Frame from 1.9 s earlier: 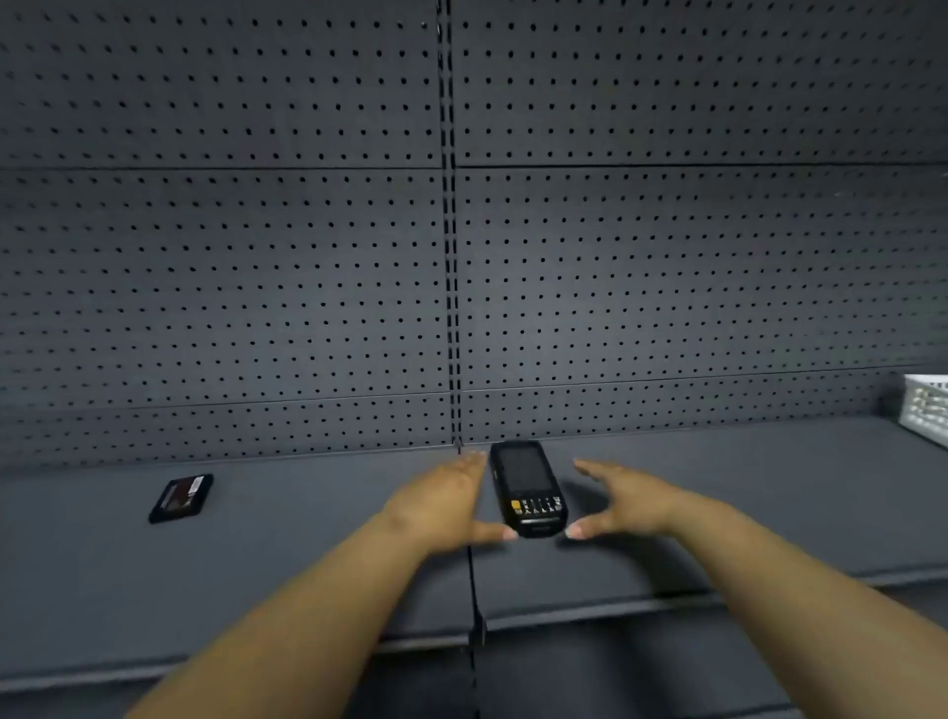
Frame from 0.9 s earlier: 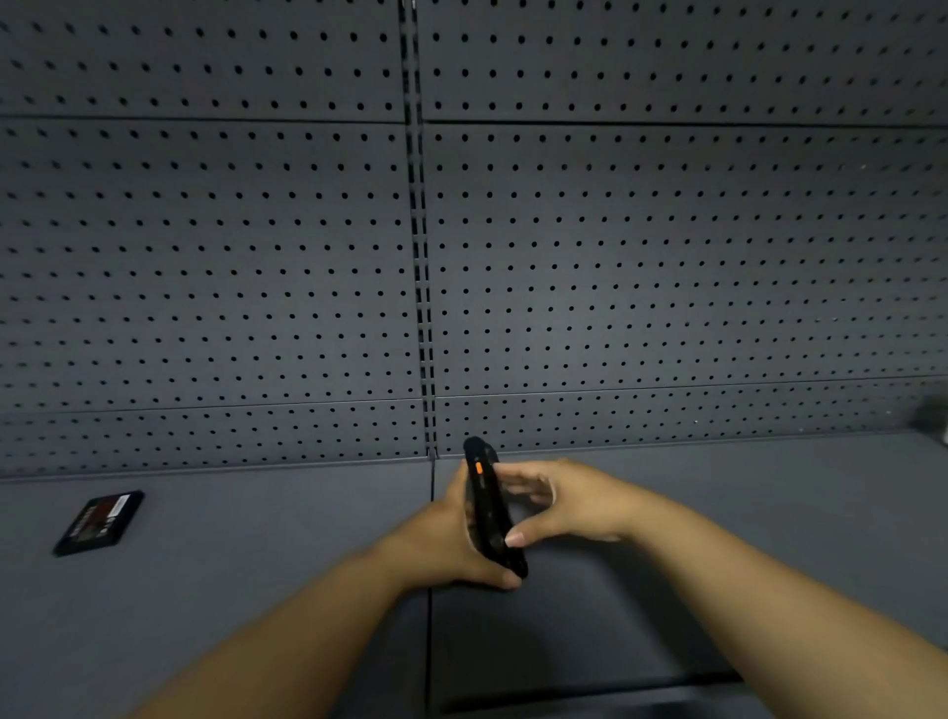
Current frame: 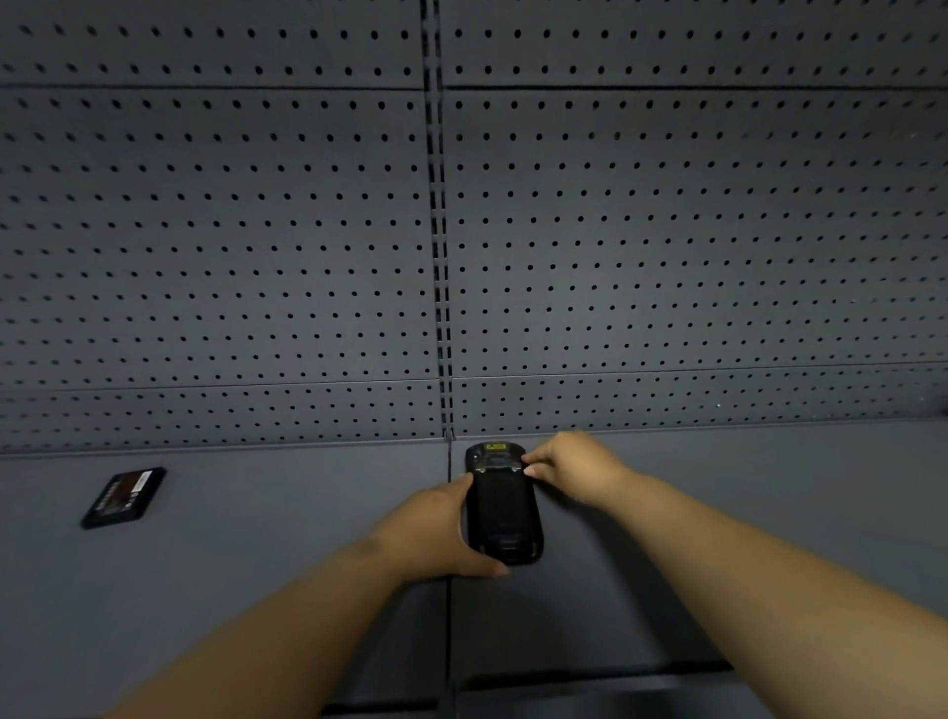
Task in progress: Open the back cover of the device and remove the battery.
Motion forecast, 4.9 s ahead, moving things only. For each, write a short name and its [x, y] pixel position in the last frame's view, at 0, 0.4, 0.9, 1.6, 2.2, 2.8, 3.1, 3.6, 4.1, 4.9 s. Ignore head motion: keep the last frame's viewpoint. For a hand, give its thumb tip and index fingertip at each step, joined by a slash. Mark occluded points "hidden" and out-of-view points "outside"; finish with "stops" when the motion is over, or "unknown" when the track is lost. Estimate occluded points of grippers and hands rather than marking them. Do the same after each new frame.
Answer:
black back cover: [504, 507] [504, 507] [504, 507] [504, 507] [504, 507] [504, 508] [504, 508] [513, 472] [607, 502] [613, 506]
left hand: [505, 568]/[498, 482] [506, 567]/[497, 486] [503, 567]/[491, 482] [472, 461]/[462, 462] [467, 461]/[457, 464] [493, 559]/[473, 450] [494, 562]/[479, 448] [494, 563]/[484, 447] [495, 560]/[473, 453] [494, 562]/[474, 459]
right hand: [525, 466]/[520, 454] [524, 458]/[532, 467] [541, 454]/[532, 458] [510, 544]/[514, 467] [509, 549]/[510, 482] [494, 498]/[496, 458] [485, 485]/[497, 462] [507, 435]/[506, 429] [596, 464]/[594, 468] [509, 529]/[508, 477]

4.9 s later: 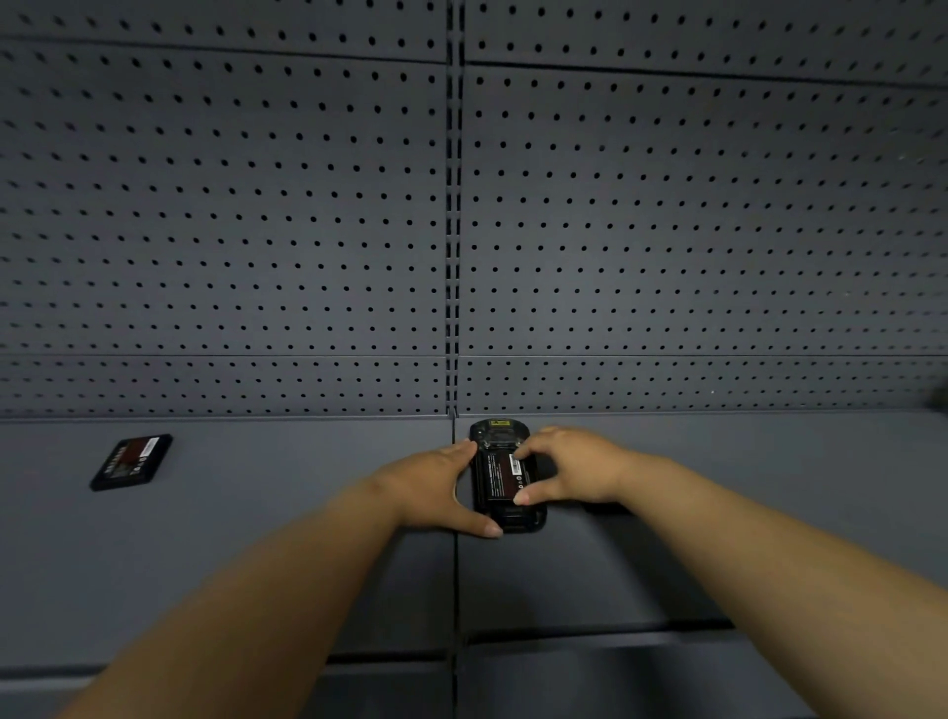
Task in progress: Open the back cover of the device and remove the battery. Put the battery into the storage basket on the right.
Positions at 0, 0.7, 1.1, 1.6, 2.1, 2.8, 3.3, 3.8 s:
black battery with red and white label: [507, 474] [507, 476] [505, 474] [504, 464] [504, 458] [703, 400] outside outside
left hand: [499, 529]/[480, 433] [500, 527]/[477, 432] [500, 528]/[477, 434] [499, 526]/[475, 434] [498, 528]/[475, 436] [610, 408]/[577, 393] [856, 437]/[796, 422] outside/[907, 413]
right hand: [514, 499]/[512, 451] [524, 478]/[492, 452] [507, 500]/[506, 454] [504, 471]/[487, 454] [487, 461]/[515, 448] [686, 405]/[697, 385] [931, 406]/[919, 378] outside

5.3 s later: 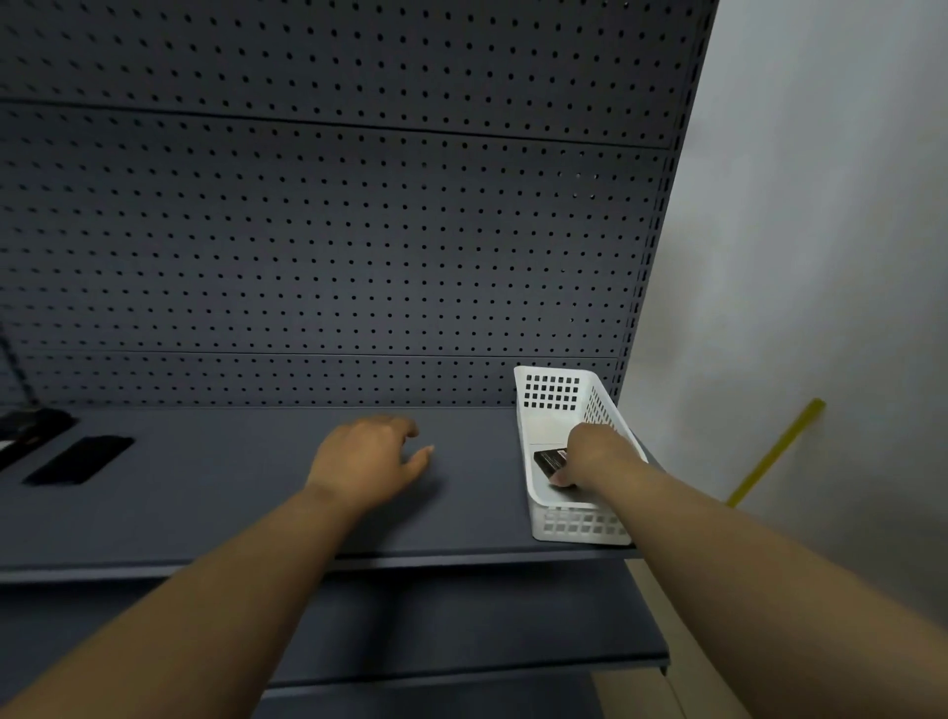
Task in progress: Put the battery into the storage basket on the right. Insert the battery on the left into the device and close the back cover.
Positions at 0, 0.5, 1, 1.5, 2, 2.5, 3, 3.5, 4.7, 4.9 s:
left hand: [433, 441]/[416, 422] [332, 444]/[316, 420] [72, 437]/[74, 407] outside outside outside outside outside outside outside
right hand: [550, 479]/[576, 461] [472, 391]/[495, 390] [170, 428]/[213, 380] outside/[39, 397] outside/[6, 394] outside outside outside outside outside

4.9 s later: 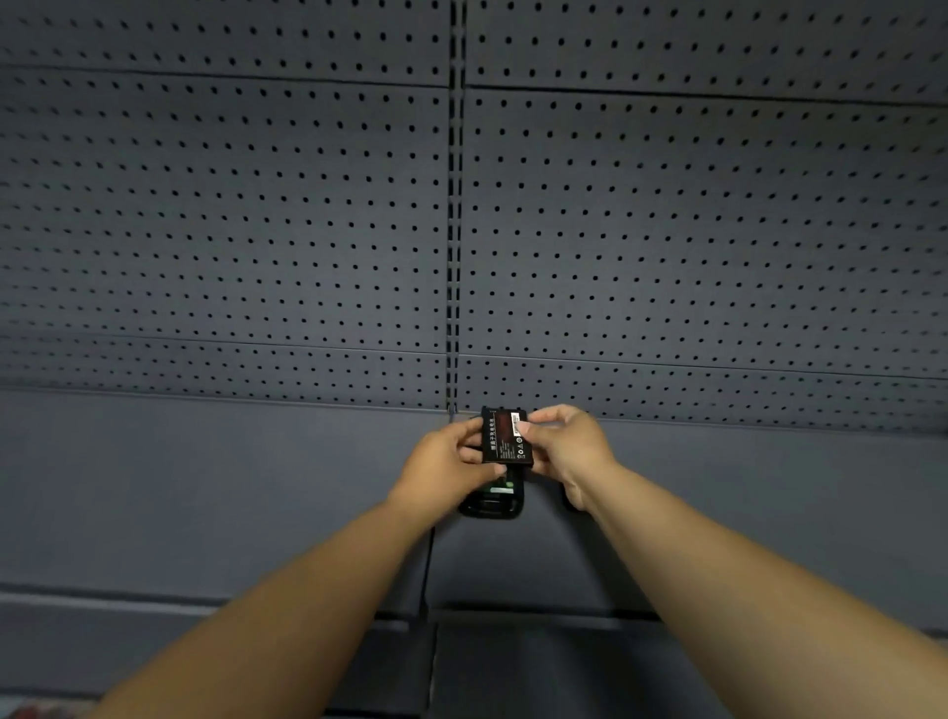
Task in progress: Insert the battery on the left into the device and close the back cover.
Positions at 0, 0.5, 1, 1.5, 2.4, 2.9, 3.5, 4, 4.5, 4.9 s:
black back cover: [570, 501] [570, 501] [570, 501] [570, 501] [570, 501] [585, 483] [538, 419] [496, 456] [494, 464] [495, 469]
black battery with red and white label: [505, 436] [492, 461] [489, 462] [490, 459] [491, 464] [493, 465] [493, 465] hidden hidden hidden
left hand: [497, 472]/[484, 418] [488, 475]/[474, 443] [474, 462]/[471, 449] [473, 468]/[479, 442] [476, 475]/[475, 483] [478, 469]/[480, 467] [478, 491]/[477, 446] [477, 508]/[483, 429] [477, 505]/[496, 447] [476, 510]/[493, 460]
right hand: [518, 428]/[526, 423] [488, 464]/[497, 458] [497, 467]/[504, 449] [502, 468]/[501, 449] [503, 474]/[508, 490] [570, 496]/[588, 446] [550, 399]/[553, 395] [498, 429]/[494, 423] [498, 452]/[505, 434] [496, 458]/[503, 431]

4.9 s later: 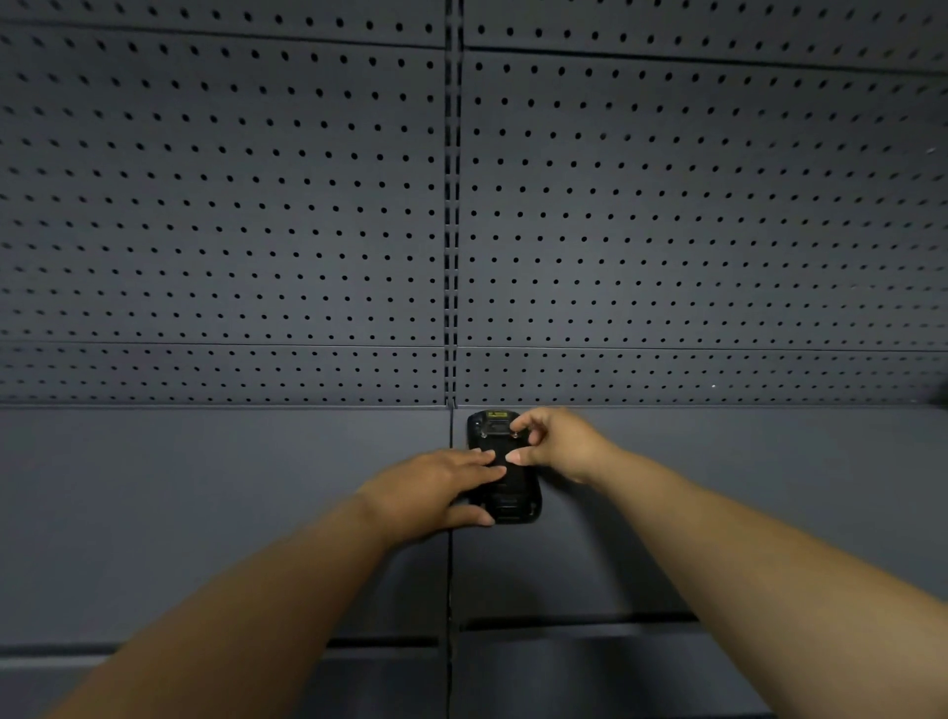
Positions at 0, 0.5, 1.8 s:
left hand: [492, 514]/[504, 459] [492, 517]/[503, 462] [487, 513]/[487, 426]

